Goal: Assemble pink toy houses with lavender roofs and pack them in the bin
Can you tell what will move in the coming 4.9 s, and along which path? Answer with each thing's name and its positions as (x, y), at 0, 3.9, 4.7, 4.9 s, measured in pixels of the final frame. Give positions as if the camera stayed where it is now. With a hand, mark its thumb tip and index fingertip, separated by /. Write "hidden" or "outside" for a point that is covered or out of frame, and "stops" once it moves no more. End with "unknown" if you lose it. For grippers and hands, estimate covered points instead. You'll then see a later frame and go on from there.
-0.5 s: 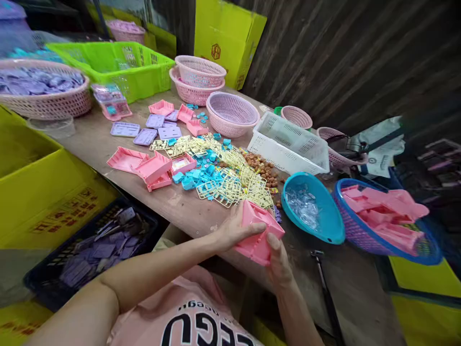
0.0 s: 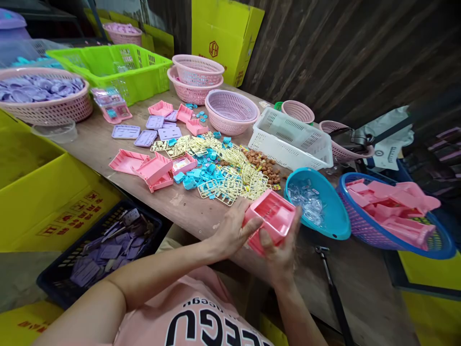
pink toy house: (270, 221) (219, 225) stops
small black-handled hammer: (333, 291) (301, 258) (251, 242) (251, 245)
left hand: (267, 222)/(261, 212) (226, 210)/(213, 209) (221, 216)/(215, 201) (222, 216)/(215, 199)
right hand: (259, 226)/(296, 206) (302, 262)/(292, 260) (256, 252)/(251, 229) (254, 256)/(246, 235)

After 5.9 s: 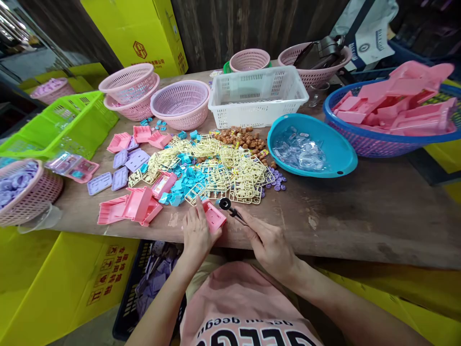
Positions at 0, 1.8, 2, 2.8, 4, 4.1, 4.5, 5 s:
pink toy house: (213, 216) hidden hidden hidden (285, 215) stops
small black-handled hammer: (241, 219) hidden (363, 221) hidden hidden hidden hidden hidden
pink toy house body: hidden hidden hidden (450, 105) (334, 145) (295, 159) (212, 218) (205, 230)
right hand: (245, 227)/(233, 207) (317, 218)/(308, 187) (430, 117)/(442, 104) outside (350, 145)/(344, 139) (309, 166)/(316, 143) (216, 227)/(207, 191) (209, 237)/(199, 199)

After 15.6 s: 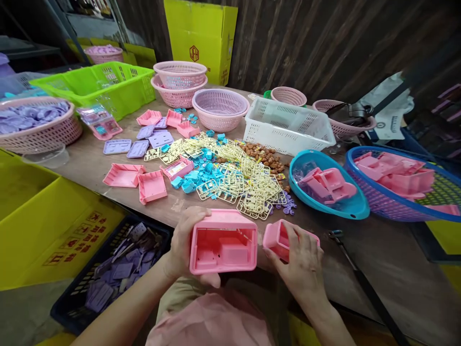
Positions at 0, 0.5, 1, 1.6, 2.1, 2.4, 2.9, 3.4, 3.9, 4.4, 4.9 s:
pink toy house: (288, 241) (307, 237) stops
small black-handled hammer: (364, 282) (364, 282) (389, 261) (261, 227) (264, 223) (257, 230) (256, 241) (257, 228) (235, 227) (266, 214) (347, 242)
pink toy house body: (224, 244) (225, 219) (221, 221) (223, 222) (223, 222) (222, 223) (222, 225) (219, 212) (210, 218) (217, 215) hidden
left hand: (222, 295)/(205, 217) (217, 200)/(214, 203) (216, 208)/(209, 196) (211, 215)/(209, 195) (211, 215)/(209, 195) (211, 215)/(209, 196) (211, 218)/(214, 195) (204, 216)/(203, 184) (201, 234)/(197, 200) (206, 232)/(201, 202) unknown
right hand: (267, 249)/(281, 226) (347, 238)/(347, 235) (348, 265)/(339, 257) (258, 240)/(246, 217) (259, 241)/(249, 215) (254, 241)/(244, 218) (253, 254)/(243, 229) (252, 240)/(244, 220) (238, 239)/(227, 217) (261, 226)/(256, 206) (335, 244)/(334, 241)

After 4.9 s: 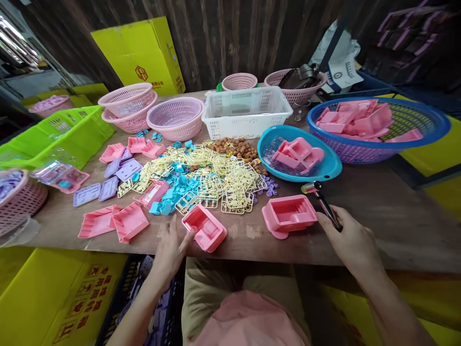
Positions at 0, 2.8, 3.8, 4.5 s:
small black-handled hammer: (327, 208) (316, 245) stops
pink house wall panel: (130, 222) (181, 250) (172, 253) (174, 253)
pink house half shell: (302, 155) (204, 249) (191, 249) (189, 251)
right hand: (318, 213)/(320, 209) (204, 270)/(200, 219) (185, 270)/(196, 209) (186, 271)/(196, 209)

